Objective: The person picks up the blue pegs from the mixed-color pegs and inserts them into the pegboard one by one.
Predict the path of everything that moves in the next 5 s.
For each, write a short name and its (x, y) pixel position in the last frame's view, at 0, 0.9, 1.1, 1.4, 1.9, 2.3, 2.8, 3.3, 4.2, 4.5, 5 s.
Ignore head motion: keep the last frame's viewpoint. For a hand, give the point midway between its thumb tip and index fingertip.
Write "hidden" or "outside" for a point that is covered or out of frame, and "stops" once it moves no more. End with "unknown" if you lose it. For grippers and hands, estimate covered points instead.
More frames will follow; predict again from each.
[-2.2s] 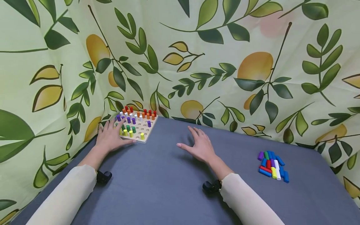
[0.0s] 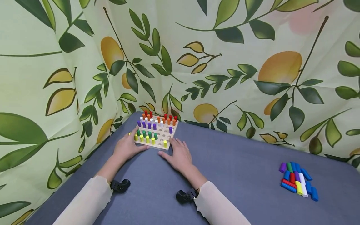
wooden pegboard with colored pegs: (156, 131) (176, 137) (183, 138) (191, 140) (207, 145) (223, 149) (239, 150) stops
left hand: (143, 137) (163, 142) (167, 144) (176, 146) (190, 154) (205, 158) (220, 159) stops
right hand: (165, 146) (184, 153) (192, 155) (204, 158) (225, 161) (243, 166) (258, 168) (258, 168) (267, 164) (290, 160) (299, 180)

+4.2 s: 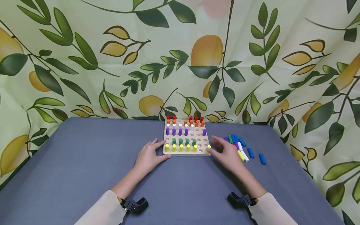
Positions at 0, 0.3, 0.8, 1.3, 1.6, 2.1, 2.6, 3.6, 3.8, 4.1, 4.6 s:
blue peg: (233, 158) (233, 158) (233, 158) (233, 157) (232, 157) (229, 156) (226, 147) (210, 132) (209, 135) (208, 136) (207, 137)
right hand: (212, 144) (228, 136) (236, 151) (236, 156) (234, 159) (229, 157) (226, 150) (212, 130) (211, 132) (210, 134) (208, 135)

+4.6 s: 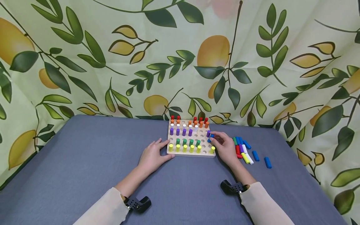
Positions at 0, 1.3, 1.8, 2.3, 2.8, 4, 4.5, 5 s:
right hand: (212, 136) (211, 137) (210, 138) (210, 138) (223, 130) (250, 130) (249, 136) (248, 140)

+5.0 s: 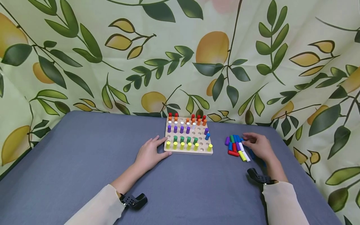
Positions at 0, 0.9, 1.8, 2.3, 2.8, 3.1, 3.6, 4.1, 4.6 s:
blue peg: (245, 140) (245, 137) (246, 133) (244, 129) (236, 126) (232, 125) (219, 122) (209, 125) (205, 130)
right hand: (246, 139) (248, 137) (248, 132) (246, 126) (238, 124) (234, 123) (221, 120) (210, 123) (207, 128)

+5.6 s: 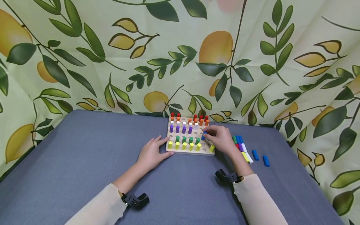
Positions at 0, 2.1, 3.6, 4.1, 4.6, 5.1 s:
right hand: (205, 134) (216, 130) (243, 135) (243, 136) (244, 133) (243, 133)

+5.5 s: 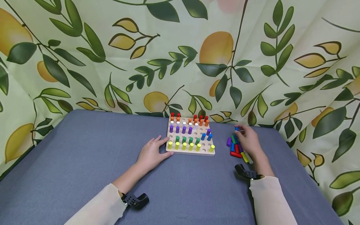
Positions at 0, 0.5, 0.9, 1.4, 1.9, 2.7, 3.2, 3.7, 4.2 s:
blue peg: (237, 130) (230, 127) (226, 122) (217, 122) (205, 127) (200, 132) (198, 134) stops
right hand: (239, 129) (231, 125) (228, 120) (218, 119) (207, 125) (201, 130) (199, 133) stops

